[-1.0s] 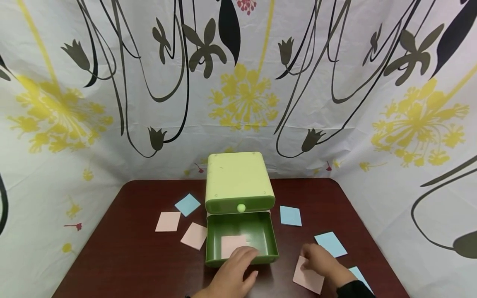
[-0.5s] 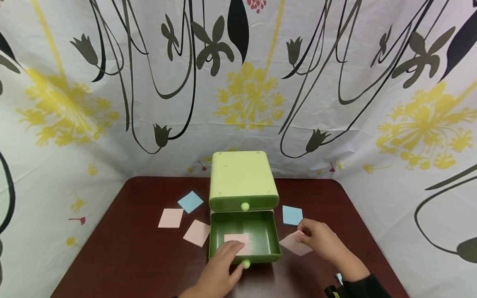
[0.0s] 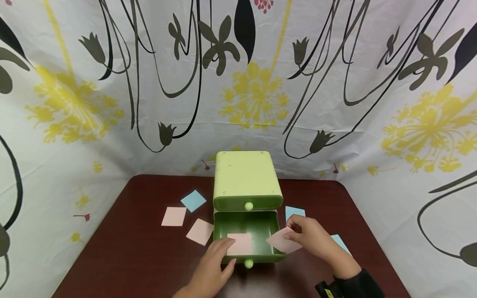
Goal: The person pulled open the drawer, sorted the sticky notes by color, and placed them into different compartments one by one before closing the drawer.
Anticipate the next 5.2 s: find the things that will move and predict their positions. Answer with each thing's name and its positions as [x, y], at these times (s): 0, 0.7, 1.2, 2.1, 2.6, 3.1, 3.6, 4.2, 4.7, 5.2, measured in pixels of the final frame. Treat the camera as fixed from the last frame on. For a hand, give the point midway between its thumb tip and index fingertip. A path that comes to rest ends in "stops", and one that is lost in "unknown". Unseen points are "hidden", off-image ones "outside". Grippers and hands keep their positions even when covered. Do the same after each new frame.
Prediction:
pink sticky note: [284, 241] [259, 240] [249, 243] stops
left hand: [237, 252] [212, 244] [200, 240] [198, 231] [199, 227] [202, 228] [203, 232] [201, 233] stops
right hand: [289, 234] [260, 235] [247, 238] [249, 235] [239, 241] [220, 253] [211, 264] [214, 264] [228, 257] [257, 246]

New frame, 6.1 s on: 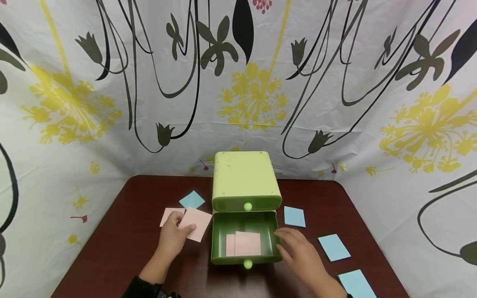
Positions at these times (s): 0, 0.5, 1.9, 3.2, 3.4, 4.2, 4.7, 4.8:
pink sticky note: [195, 224] [215, 227] [266, 243] [260, 243] stops
left hand: [191, 225] [213, 227] [269, 247] [262, 233] [262, 233] [234, 229] [199, 220] [194, 219]
right hand: [279, 243] [284, 243] [295, 247] [295, 249] [294, 249] [276, 242] [252, 239] [248, 240]

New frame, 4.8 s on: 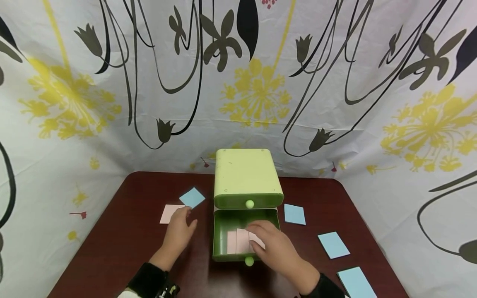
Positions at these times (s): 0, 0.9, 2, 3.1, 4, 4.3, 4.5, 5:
pink sticky note: [171, 214] [174, 214] [174, 214] [174, 215] [175, 214] [175, 214] [174, 212] [181, 207]
left hand: [196, 216] [172, 216] [173, 222] [170, 221] [167, 220] [167, 220] [167, 217] [172, 210]
right hand: [251, 238] [214, 262] [214, 265] [221, 263] [227, 262] [233, 259] [240, 255] [259, 248]

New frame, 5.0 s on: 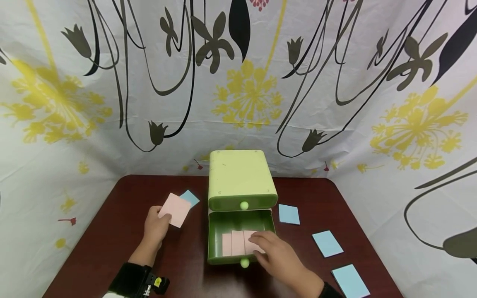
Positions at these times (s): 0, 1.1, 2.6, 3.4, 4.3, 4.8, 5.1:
pink sticky note: [174, 210] [235, 230] [239, 238] [239, 239] [238, 233] stops
left hand: [166, 214] [223, 230] [232, 227] [233, 226] [195, 205] [198, 176] [206, 167]
right hand: [254, 249] [274, 248] [275, 249] [276, 250] [290, 245] [282, 261] [273, 269]

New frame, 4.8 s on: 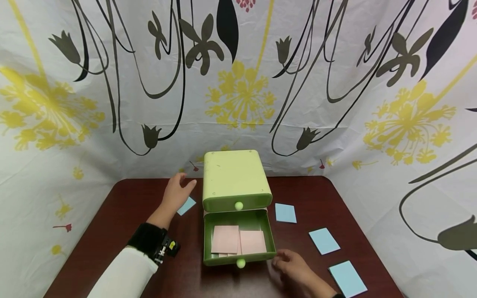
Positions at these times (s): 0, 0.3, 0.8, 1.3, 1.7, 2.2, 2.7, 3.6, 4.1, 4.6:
green drawer with knob: [238, 237] [238, 237] [238, 237] [238, 237] [239, 236] [238, 234] [237, 229] [236, 222] [236, 218] [236, 217]
left hand: [192, 178] [200, 169] [205, 159] [210, 158] stops
right hand: [277, 259] [268, 268] [252, 276] [239, 272] [240, 270] [238, 262] [236, 248] [234, 228] stops

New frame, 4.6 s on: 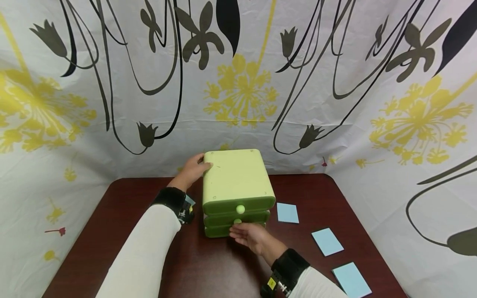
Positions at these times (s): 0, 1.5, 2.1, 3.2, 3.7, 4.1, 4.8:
green drawer with knob: [223, 233] [223, 233] [237, 235] [236, 238] [238, 242] [238, 245] [238, 251]
left hand: [211, 159] [196, 201] [214, 212] stops
right hand: [235, 228] [243, 240] [237, 238] [234, 243] [237, 252] [239, 262] [239, 276]

